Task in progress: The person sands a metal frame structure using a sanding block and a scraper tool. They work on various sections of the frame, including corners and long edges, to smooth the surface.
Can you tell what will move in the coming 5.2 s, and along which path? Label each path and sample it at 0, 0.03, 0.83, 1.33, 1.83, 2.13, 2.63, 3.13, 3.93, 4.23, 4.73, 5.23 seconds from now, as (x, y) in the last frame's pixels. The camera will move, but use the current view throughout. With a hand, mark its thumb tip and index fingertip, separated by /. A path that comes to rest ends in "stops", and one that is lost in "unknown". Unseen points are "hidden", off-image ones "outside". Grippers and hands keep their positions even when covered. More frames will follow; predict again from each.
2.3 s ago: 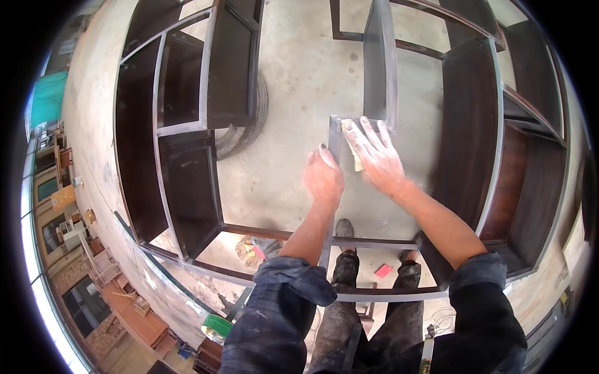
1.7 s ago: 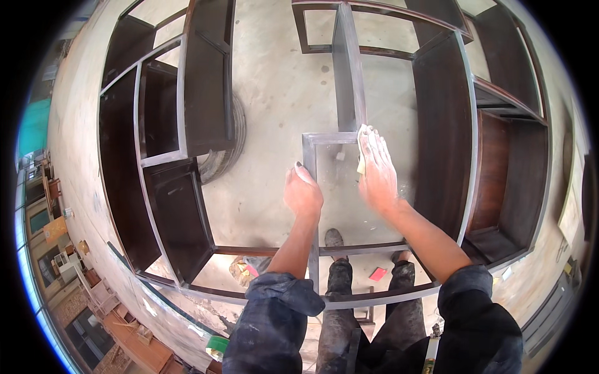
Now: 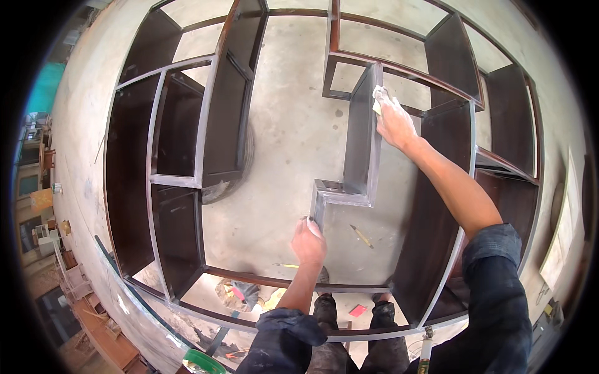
folded yellow sandpaper: (378, 100) (379, 100) (377, 184) (381, 144) (380, 225) (368, 198) (379, 139) (330, 202) (320, 259) (315, 259) (328, 203) (333, 192)
left hand: (309, 221)/(311, 222) (310, 221)/(312, 222) (310, 221)/(310, 219) (312, 220)/(312, 220) (311, 218)/(311, 217) (312, 217)/(311, 217) (312, 216)/(313, 220) (314, 215)/(315, 218) (260, 299)/(259, 295) (267, 303)/(265, 300) (266, 302)/(265, 304) (266, 303)/(265, 305)
right hand: (381, 110)/(381, 87) (382, 116)/(381, 92) (393, 169)/(367, 157) (396, 159)/(375, 141) (395, 232)/(377, 213) (386, 212)/(369, 184) (397, 149)/(375, 120) (346, 214)/(324, 188) (335, 260)/(309, 253) (333, 257)/(311, 244) (330, 220)/(324, 198) (338, 206)/(331, 187)

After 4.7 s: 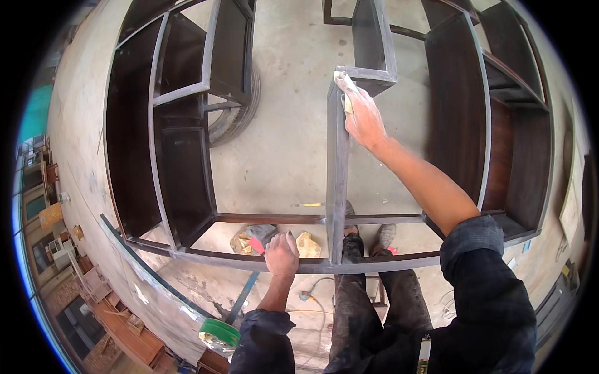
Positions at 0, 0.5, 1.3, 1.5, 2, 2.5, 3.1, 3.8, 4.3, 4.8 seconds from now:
folded yellow sandpaper: (344, 91) (347, 84) (346, 144) (343, 257) (341, 220) (335, 223) (341, 183) (343, 273) (333, 266) (336, 239)
right hand: (350, 112)/(340, 83) (355, 100)/(345, 80) (365, 167)/(339, 150) (360, 254)/(337, 248) (360, 230)/(335, 210) (356, 244)/(329, 225) (360, 191)/(331, 176) (359, 281)/(335, 268) (330, 286)/(334, 260) (321, 261)/(337, 236)

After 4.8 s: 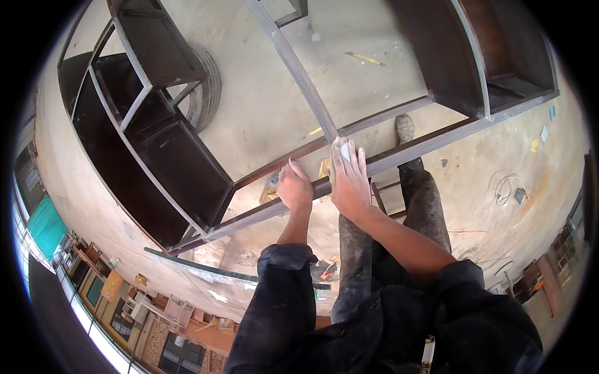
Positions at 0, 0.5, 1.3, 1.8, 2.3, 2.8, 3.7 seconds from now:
folded yellow sandpaper: (340, 150) (343, 181) (272, 29) (347, 173) (272, 32) (259, 12) (243, 77)
left hand: (293, 162)/(295, 163) (296, 163)/(298, 166) (301, 162)/(304, 168) (302, 161)/(303, 166) (305, 163)/(306, 170) (306, 164)/(308, 172) (291, 166)/(292, 168)
right hand: (336, 178)/(339, 146) (342, 188)/(346, 159) (268, 40)/(269, 15) (346, 174)/(344, 146) (290, 39)/(268, 18) (279, 24)/(255, 5) (268, 81)/(235, 77)

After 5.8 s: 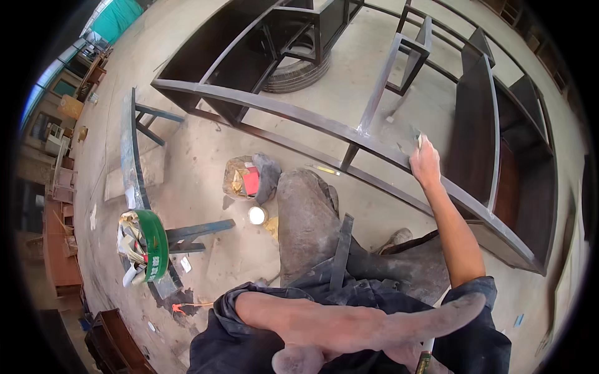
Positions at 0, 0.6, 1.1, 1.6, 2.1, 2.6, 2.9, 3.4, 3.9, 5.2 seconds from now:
folded yellow sandpaper: (420, 142) (420, 135) (376, 165) hidden hidden hidden hidden hidden hidden hidden
yellow-handled double-ended knife: (406, 157) (406, 157) (406, 157) (406, 157) (406, 157) (402, 166) (414, 125) (413, 107) (400, 108) (411, 71)
gray wide-blade scraper: hidden hidden (352, 155) (278, 88) (279, 94) (286, 92) (288, 87) (289, 83) (288, 83) (284, 83)
cigarette: (426, 353) (317, 224) (325, 137) (249, 92) (257, 87) (261, 87) (256, 90) stops
left hand: (288, 336)/(443, 282) (349, 278)/(375, 199) (352, 161)/(354, 143) (278, 95)/(275, 95) (274, 98)/(273, 99) (281, 96)/(279, 97) (281, 93)/(279, 93) (282, 90)/(277, 90) (281, 91)/(276, 89) (276, 91)/(273, 92)
right hand: (416, 143)/(420, 133) (418, 142)/(419, 128) (379, 166)/(376, 155) (418, 160)/(417, 157) (407, 172)/(407, 170) (399, 175)/(402, 174) (412, 136)/(412, 135) (413, 109)/(411, 105) (397, 136)/(398, 115) (417, 83)/(412, 74)

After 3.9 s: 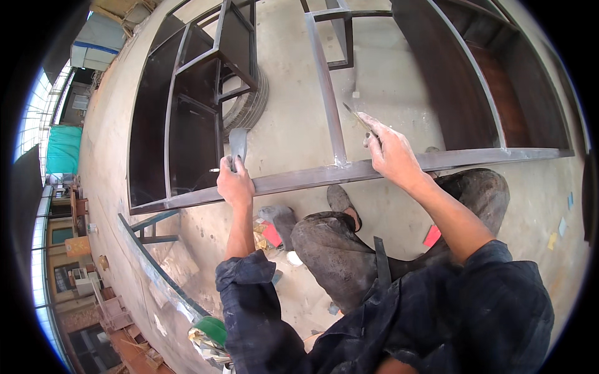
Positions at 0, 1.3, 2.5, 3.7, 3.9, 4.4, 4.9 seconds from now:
yellow-handled double-ended knife: (363, 124) (345, 59) (357, 110) (399, 151) (394, 215) hidden hidden
right hand: (375, 140)/(362, 116) (359, 62)/(347, 53) (349, 121)/(349, 130) (375, 174)/(376, 176) (403, 226)/(407, 225) (398, 235)/(399, 231) (342, 182)/(340, 177)

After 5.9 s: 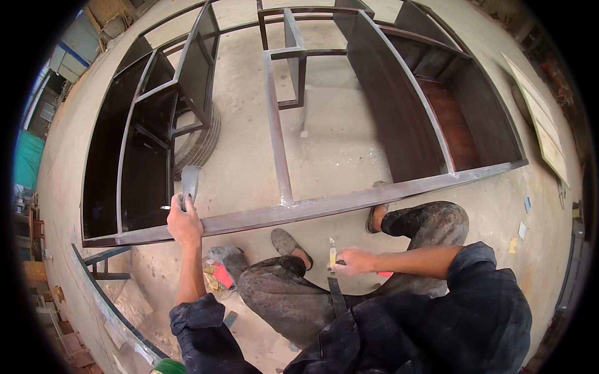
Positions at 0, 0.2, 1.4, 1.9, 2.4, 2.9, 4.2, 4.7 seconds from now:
yellow-handled double-ended knife: (332, 257) (362, 231) (303, 138) (303, 148) (300, 151) (302, 145) (300, 147) (303, 102)
cigarette: (166, 208) (162, 211) (160, 215) stops
right hand: (332, 270)/(331, 265) (350, 249)/(347, 254) (292, 155)/(287, 160) (292, 166)/(288, 171) (292, 168)/(287, 172) (292, 167)/(287, 172) (291, 162)/(285, 168) (293, 109)/(289, 116)

